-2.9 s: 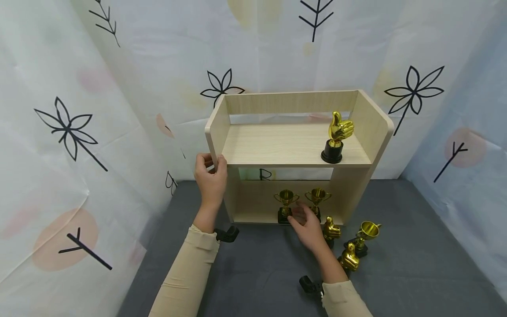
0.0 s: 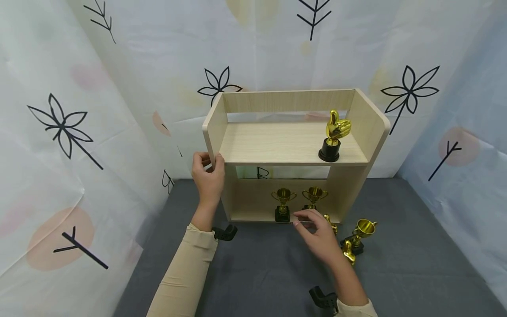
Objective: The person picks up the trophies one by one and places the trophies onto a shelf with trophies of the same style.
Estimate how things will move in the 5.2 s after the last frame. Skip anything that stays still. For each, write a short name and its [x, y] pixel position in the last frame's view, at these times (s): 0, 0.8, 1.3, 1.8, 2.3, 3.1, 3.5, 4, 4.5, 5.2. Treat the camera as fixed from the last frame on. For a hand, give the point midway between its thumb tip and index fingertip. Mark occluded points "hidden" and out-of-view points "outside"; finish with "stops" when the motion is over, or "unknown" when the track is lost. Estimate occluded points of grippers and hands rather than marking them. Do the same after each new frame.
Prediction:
right hand: [293, 221] [313, 214] [327, 214] [352, 217] [358, 222] [362, 227] [361, 228] [361, 228] [359, 229] [368, 222]

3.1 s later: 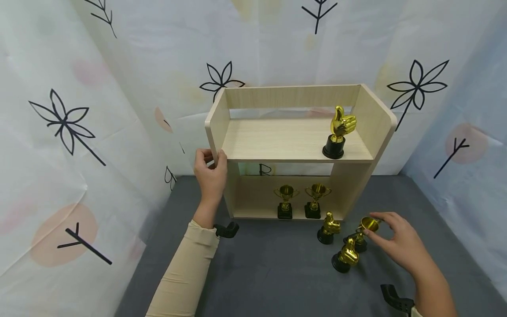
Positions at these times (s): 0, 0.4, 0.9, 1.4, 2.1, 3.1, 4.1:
gold cup trophy with black base: [364, 232] [364, 232] [363, 232] [362, 233] [368, 226] [374, 221] [363, 218]
right hand: [366, 226] [365, 227] [365, 226] [363, 227] [372, 220] [380, 215] [370, 212]

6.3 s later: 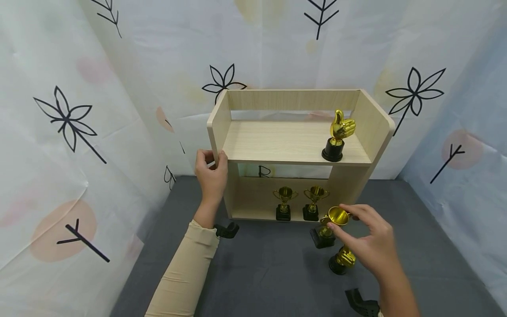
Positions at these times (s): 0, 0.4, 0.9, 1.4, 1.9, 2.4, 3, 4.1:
gold cup trophy with black base: [331, 225] [326, 228] [321, 229] [315, 230] [309, 232] [308, 232] [305, 234] [297, 237]
right hand: [335, 219] [329, 220] [322, 222] [316, 224] [310, 224] [308, 224] [305, 226] [297, 229]

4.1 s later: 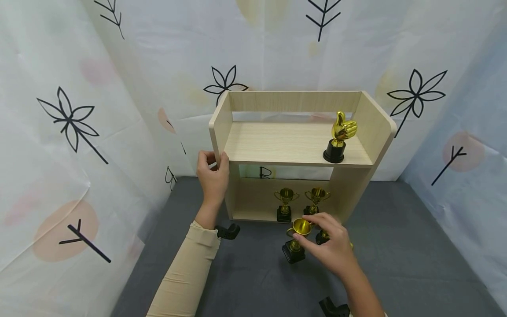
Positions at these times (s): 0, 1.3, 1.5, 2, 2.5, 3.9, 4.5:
gold cup trophy with black base: [298, 238] [292, 236] [291, 236] [288, 234] [287, 234] [283, 237] [281, 237]
right hand: [298, 230] [292, 227] [291, 227] [287, 227] [285, 227] [281, 231] [279, 231]

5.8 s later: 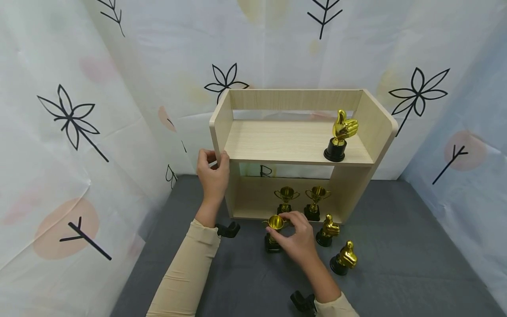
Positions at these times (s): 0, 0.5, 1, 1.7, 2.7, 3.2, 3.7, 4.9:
gold cup trophy with black base: [275, 232] [273, 228] [271, 224] [268, 220] [266, 215] [265, 214] [263, 212] [258, 207]
right hand: [272, 225] [270, 221] [268, 217] [265, 212] [263, 207] [261, 207] [260, 204] [253, 201]

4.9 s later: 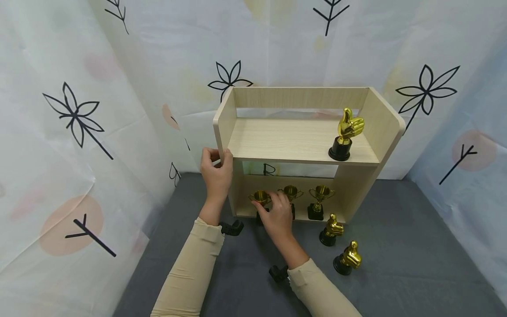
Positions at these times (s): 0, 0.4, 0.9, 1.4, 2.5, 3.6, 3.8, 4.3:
right hand: [257, 200] [255, 198] [254, 195] [253, 193] [251, 190] [255, 184] [259, 186] [273, 190]

